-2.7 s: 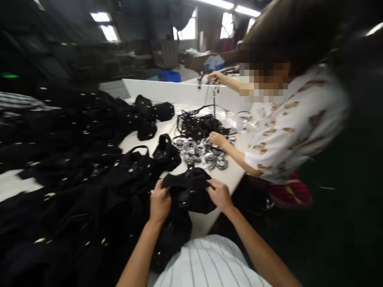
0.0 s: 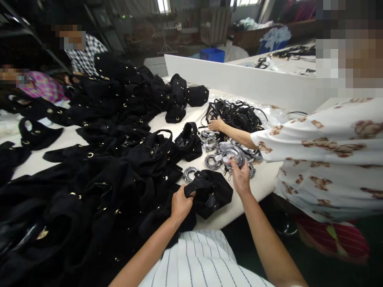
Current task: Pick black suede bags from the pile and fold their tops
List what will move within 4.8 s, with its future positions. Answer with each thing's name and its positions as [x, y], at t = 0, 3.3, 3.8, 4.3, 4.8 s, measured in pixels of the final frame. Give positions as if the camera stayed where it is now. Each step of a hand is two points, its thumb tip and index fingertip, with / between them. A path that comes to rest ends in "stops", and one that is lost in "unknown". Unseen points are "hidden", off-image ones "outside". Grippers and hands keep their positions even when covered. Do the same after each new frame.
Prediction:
right hand: [233, 160]/[232, 161] [180, 153]/[179, 148] [164, 146]/[163, 148] unknown

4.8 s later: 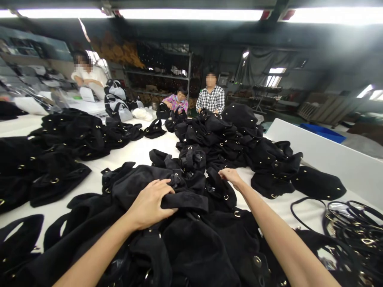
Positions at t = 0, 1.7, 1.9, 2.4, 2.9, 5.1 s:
black suede bag: hidden hidden outside [343, 255] [237, 204] hidden

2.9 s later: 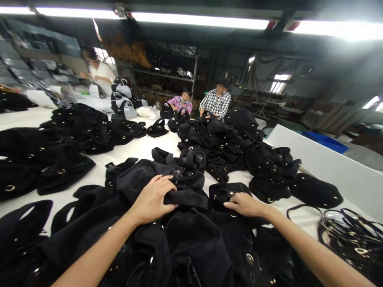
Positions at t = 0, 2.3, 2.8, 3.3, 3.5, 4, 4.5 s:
black suede bag: [232, 203] hidden hidden outside hidden hidden hidden

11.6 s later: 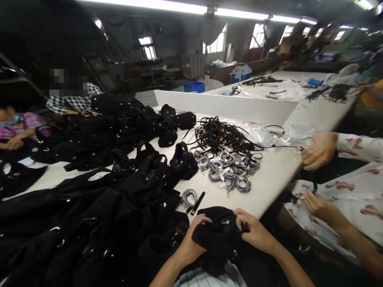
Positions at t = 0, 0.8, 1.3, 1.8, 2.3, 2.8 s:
black suede bag: [218, 235] [218, 216] [217, 222] [218, 221] [214, 234] [216, 231]
coiled strap in clear wrap: [190, 199] [190, 199] [190, 199] [190, 199] [186, 199] [207, 182]
left hand: [210, 239]/[210, 219] [196, 216]/[199, 209] [197, 224]/[200, 218] [202, 238]/[209, 231] [199, 244]/[204, 237] [197, 236]/[201, 228]
right hand: [243, 232]/[241, 228] [231, 211]/[233, 201] [234, 234]/[230, 223] unknown

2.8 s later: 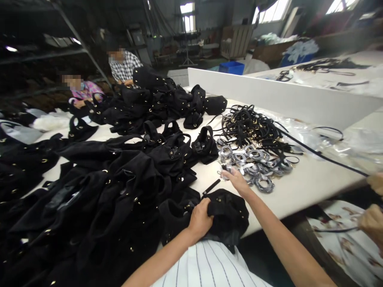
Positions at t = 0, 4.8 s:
right hand: [223, 172]/[223, 175] [193, 76]/[193, 75]

